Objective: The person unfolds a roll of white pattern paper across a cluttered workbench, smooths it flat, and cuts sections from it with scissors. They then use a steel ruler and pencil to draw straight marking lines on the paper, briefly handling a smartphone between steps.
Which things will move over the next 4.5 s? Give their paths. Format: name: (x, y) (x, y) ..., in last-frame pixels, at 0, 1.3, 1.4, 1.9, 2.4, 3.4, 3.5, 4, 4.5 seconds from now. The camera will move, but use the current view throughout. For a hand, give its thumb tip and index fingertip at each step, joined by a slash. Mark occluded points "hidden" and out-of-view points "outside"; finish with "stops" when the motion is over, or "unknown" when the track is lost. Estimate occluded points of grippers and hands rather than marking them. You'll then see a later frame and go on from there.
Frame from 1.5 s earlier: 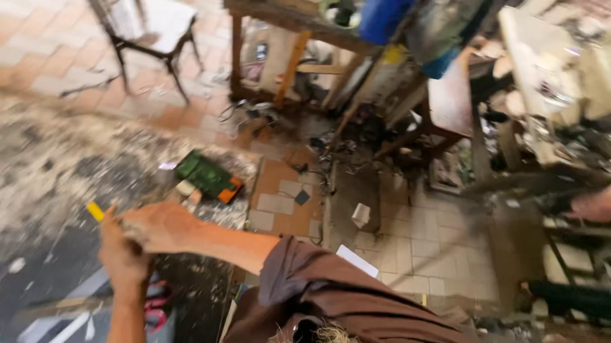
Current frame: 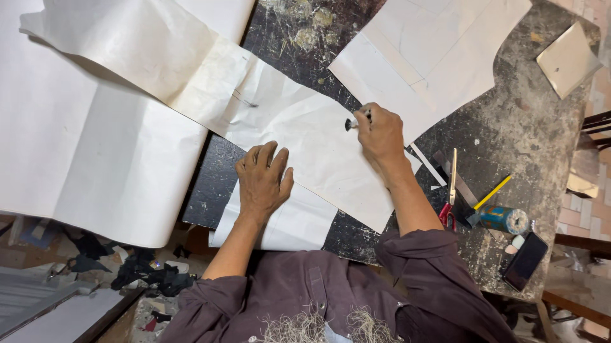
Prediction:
glue brush: (359, 119) (399, 153) (435, 162) (453, 142) (453, 157) (452, 172) (451, 179) (446, 214) hidden
large curved paper pattern piece: (432, 52) (433, 61) (426, 66) (422, 64) (415, 81) (447, 59) (447, 60) (410, 95) (412, 91)
left hand: (289, 171)/(285, 152) (363, 84)/(361, 35) (365, 86)/(365, 37) (373, 76)/(363, 59) (364, 91)/(362, 79) (344, 123)/(362, 100) (357, 157)/(386, 143) (343, 170)/(355, 139) (263, 181)/(248, 162)
right hand: (349, 118)/(352, 121) (394, 164)/(389, 162) (448, 180)/(437, 177) (422, 138)/(437, 141) (419, 155)/(432, 157) (416, 168)/(439, 166) (418, 168)/(436, 165) (403, 193)/(397, 177) (471, 202)/(466, 203)

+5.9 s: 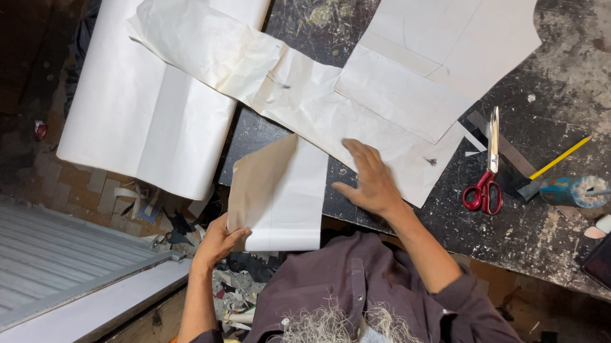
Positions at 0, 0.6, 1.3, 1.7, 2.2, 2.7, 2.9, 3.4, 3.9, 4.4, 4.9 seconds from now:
glue brush: (600, 191) (600, 191) outside outside (607, 239) (420, 195) (410, 185) (382, 137) outside outside outside
smaller rectangular paper pattern piece: (279, 198) (312, 181) (319, 157) (317, 155) (339, 177) (346, 179) (349, 185) (346, 182) (337, 173) (305, 211) (320, 227)
left hand: (251, 229)/(246, 215) (270, 187)/(271, 172) (284, 171)/(274, 164) (310, 197)/(319, 185) (331, 224)/(348, 203) (344, 228)/(359, 213) (341, 232)/(357, 215) (336, 228)/(356, 209) (326, 223)/(339, 206) (240, 205)/(250, 206) (270, 216)/(284, 221)
right hand: (335, 187)/(346, 141) (373, 160)/(381, 149) (434, 171)/(449, 161) outside outside (416, 195)/(420, 192) (409, 188)/(414, 186) (380, 139)/(385, 137) outside (583, 207)/outside (373, 229)/(387, 209)

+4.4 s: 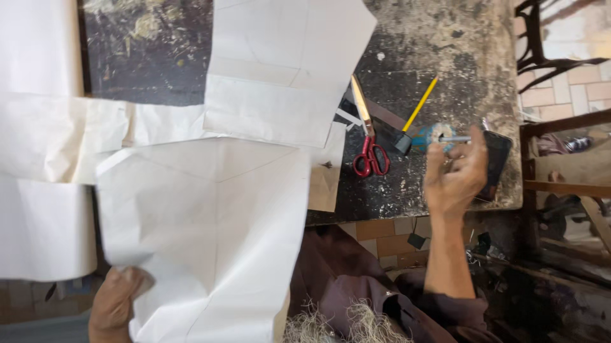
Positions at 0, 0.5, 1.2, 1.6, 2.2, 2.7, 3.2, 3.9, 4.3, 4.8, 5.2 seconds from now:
smaller rectangular paper pattern piece: (210, 238) (241, 243) (266, 227) (271, 203) (268, 198) stops
left hand: (132, 264)/(146, 258) (178, 257)/(202, 251) (213, 205)/(201, 182) (222, 155)/(201, 142) (220, 150)/(195, 144) (220, 151)/(195, 146) (219, 151)/(194, 146) (219, 150)/(193, 146) (220, 149)/(193, 146) (221, 150)/(194, 147) (259, 169)/(264, 150)
right hand: (434, 145)/(473, 130) (284, 227)/(293, 202) (311, 209)/(322, 195) (315, 182)/(346, 166) (305, 178)/(325, 161) stops

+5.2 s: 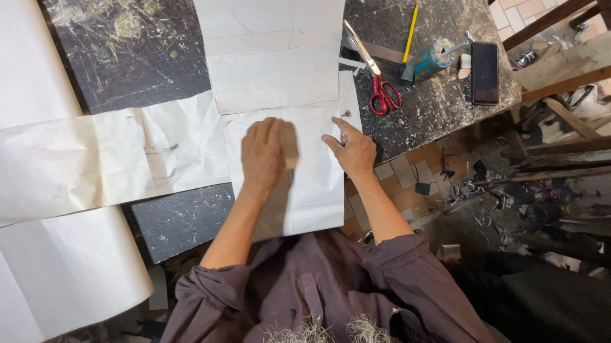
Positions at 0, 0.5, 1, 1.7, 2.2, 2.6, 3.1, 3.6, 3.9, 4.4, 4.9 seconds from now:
left hand: (277, 140)/(278, 117) (296, 151)/(285, 124) (293, 151)/(285, 121) (283, 147)/(268, 121) (299, 135)/(275, 103) (280, 128)/(254, 102) (291, 135)/(272, 105) (284, 137)/(266, 111) (276, 137)/(264, 112) (301, 136)/(284, 109) (228, 141)/(198, 121)
right hand: (321, 138)/(334, 117) (321, 146)/(331, 125) (323, 153)/(329, 130) (282, 148)/(277, 119) (292, 147)/(280, 115) (286, 151)/(281, 111) (336, 127)/(353, 96) (316, 131)/(322, 103) (292, 149)/(292, 113) (308, 146)/(314, 107) (304, 145)/(310, 108)

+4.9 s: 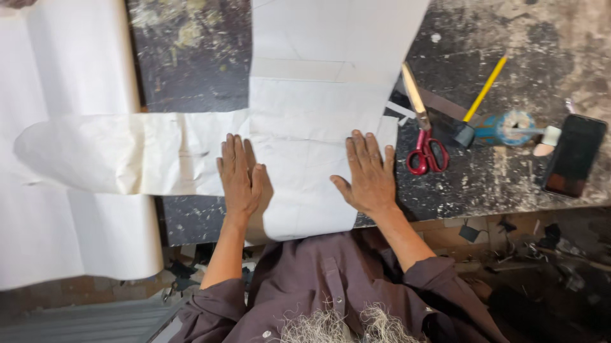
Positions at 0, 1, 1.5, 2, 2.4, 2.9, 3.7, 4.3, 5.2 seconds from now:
large curved paper pattern piece: (329, 48) (329, 48) (276, 9) outside stops
smaller rectangular paper pattern piece: (305, 189) (310, 195) (299, 172) (282, 141) (289, 146) (291, 145) (294, 150) (295, 146) (272, 142)
long crumpled paper strip: (181, 152) (151, 151) (124, 138) (91, 113) (99, 110) stops
left hand: (258, 161)/(237, 135) (248, 109)/(228, 85) (215, 80)/(199, 81) (176, 32)/(160, 20) (275, 90)/(254, 48) (229, 61)/(214, 17) (225, 70)/(209, 31) (216, 63)/(187, 15) (199, 196)/(186, 184)
right hand: (334, 178)/(351, 141) (318, 238)/(327, 223) (340, 231)/(342, 229) (347, 221)/(351, 218) (354, 221)/(354, 220) (347, 237)/(352, 227) (334, 246)/(342, 244) (344, 245)/(351, 242) (420, 153)/(438, 140)

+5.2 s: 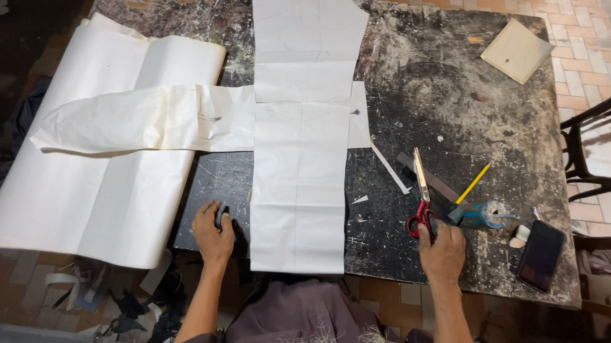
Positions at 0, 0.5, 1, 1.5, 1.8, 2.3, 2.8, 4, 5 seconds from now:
smaller rectangular paper pattern piece: (299, 186) (299, 186) (299, 186) (299, 186) (299, 186) (299, 186) (299, 186) (299, 186) (305, 218)
long crumpled paper strip: (186, 118) (186, 118) (177, 118) (178, 121) (177, 121) (174, 121) (170, 120) (163, 118) (158, 129)
red-handled scissors: (424, 200) (408, 198) (277, 225) (261, 185) (261, 187) (259, 171) (262, 150) (257, 129) (395, 274)
left hand: (227, 210)/(220, 197) (218, 191)/(198, 176) (229, 152)/(222, 136) (234, 153)/(231, 148) (233, 153)/(231, 149) (232, 153)/(229, 149) (232, 153)/(230, 148) (231, 153)/(225, 144) (276, 247)/(272, 234)
right hand: (419, 226)/(435, 220) (405, 204)/(398, 201) (282, 233)/(286, 254) (265, 192)/(267, 215) (262, 194)/(266, 218) (262, 180)/(263, 204) (262, 156)/(265, 181) (255, 134)/(265, 159) (394, 281)/(390, 293)

